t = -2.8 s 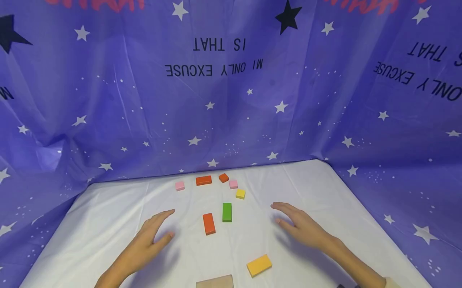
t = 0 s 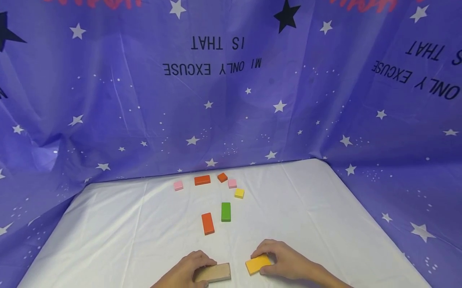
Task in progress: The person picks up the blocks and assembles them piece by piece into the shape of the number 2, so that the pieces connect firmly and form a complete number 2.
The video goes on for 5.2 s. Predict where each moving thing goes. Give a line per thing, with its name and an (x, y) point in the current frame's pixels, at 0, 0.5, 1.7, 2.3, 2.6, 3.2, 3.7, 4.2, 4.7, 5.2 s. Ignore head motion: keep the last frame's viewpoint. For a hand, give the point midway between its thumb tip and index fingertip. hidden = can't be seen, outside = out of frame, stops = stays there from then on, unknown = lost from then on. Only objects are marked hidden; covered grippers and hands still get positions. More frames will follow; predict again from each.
long natural wood block: (212, 274) (215, 256) (216, 244) stops
long yellow block: (258, 264) (258, 264) (257, 264) (255, 255) (253, 251) (247, 242) (243, 239) stops
left hand: (212, 277) (212, 258) (211, 246) stops
right hand: (254, 267) (254, 267) (254, 266) (252, 259) (249, 254) (244, 245) (240, 243) (237, 242) (235, 242) (230, 244)

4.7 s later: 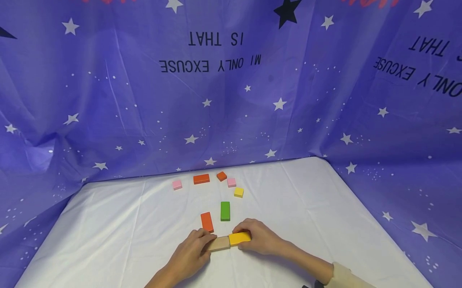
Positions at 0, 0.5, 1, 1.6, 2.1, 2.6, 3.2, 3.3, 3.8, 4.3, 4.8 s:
left hand: (211, 247) (211, 247) (211, 246) (211, 246) (212, 246) (202, 229) (204, 224) (204, 224) (204, 225) (207, 226) (211, 227)

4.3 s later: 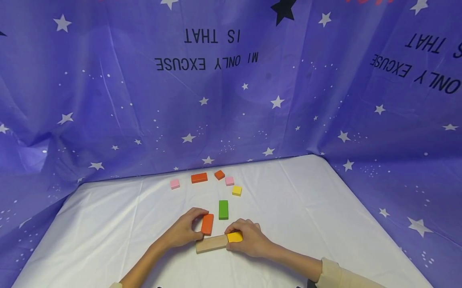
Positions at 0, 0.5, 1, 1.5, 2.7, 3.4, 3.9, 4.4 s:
left hand: (205, 226) (209, 226) (210, 226) (211, 226) (211, 224) (215, 230) (216, 240) (215, 242)

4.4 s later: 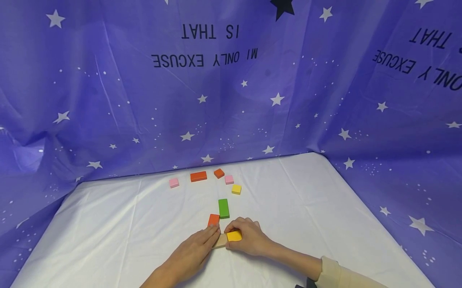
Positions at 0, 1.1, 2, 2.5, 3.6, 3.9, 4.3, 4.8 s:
right hand: (224, 242) (227, 213) (225, 209) (225, 208) (220, 207) stops

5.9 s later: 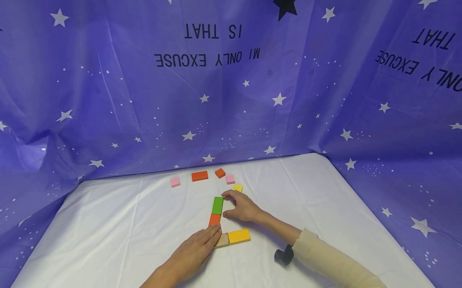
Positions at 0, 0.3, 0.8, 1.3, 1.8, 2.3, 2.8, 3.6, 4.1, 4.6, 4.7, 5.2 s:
small yellow square block: (238, 188) (238, 188) (238, 188) (238, 188) (238, 188) (236, 188) (228, 187) (222, 190) (220, 191) stops
right hand: (221, 206) (224, 203) (234, 193) (237, 189) (237, 189) (235, 189) (227, 188) (221, 191) (219, 192) stops

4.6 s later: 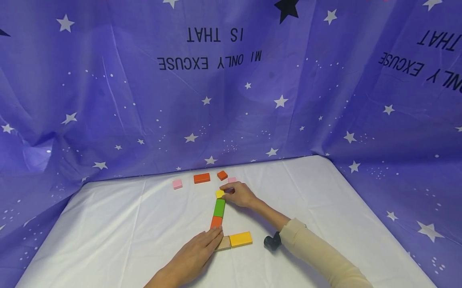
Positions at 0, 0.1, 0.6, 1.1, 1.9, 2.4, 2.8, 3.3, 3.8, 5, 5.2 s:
small pink square block: (232, 179) (232, 179) (232, 179) (232, 179) (232, 179) (232, 179) (232, 182) (232, 181) (231, 183) (220, 185) (218, 186)
right hand: (220, 194) (219, 194) (219, 194) (219, 194) (221, 192) (229, 185) (231, 182) (231, 182) (230, 184) (219, 184) (217, 185)

